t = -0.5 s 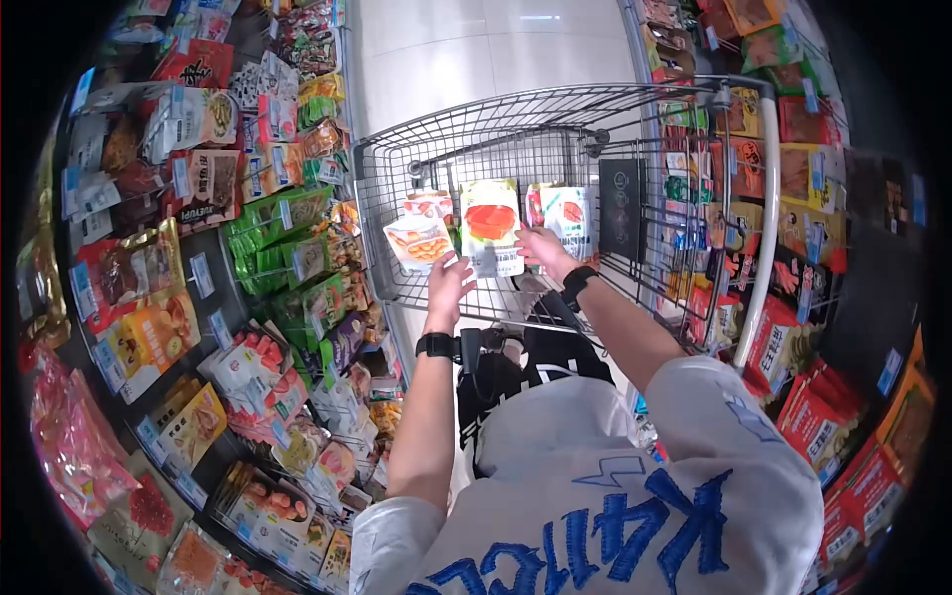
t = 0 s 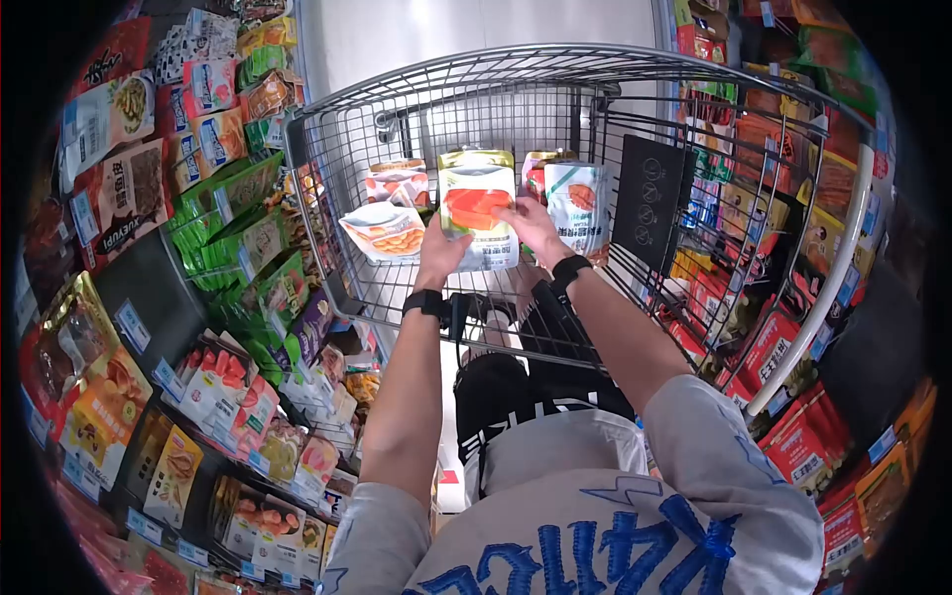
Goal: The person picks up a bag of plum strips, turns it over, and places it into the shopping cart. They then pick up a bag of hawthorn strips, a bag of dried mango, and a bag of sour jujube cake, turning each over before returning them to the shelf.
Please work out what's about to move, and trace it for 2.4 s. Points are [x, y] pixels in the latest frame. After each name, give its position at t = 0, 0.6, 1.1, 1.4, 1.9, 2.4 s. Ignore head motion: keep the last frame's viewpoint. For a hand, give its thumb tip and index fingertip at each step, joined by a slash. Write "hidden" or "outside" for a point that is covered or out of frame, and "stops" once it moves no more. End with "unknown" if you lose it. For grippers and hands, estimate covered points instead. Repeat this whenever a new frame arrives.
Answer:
white and yellow bag of sour jujube cake: [479, 217] [453, 301] [318, 523] [326, 594] outside outside
left hand: [471, 236]/[453, 214] [415, 310]/[414, 294] [395, 517]/[366, 497] [362, 582]/[338, 570] outside outside
right hand: [493, 211]/[503, 208] [480, 279]/[464, 265] [344, 557]/[310, 521] outside/[323, 594] outside outside

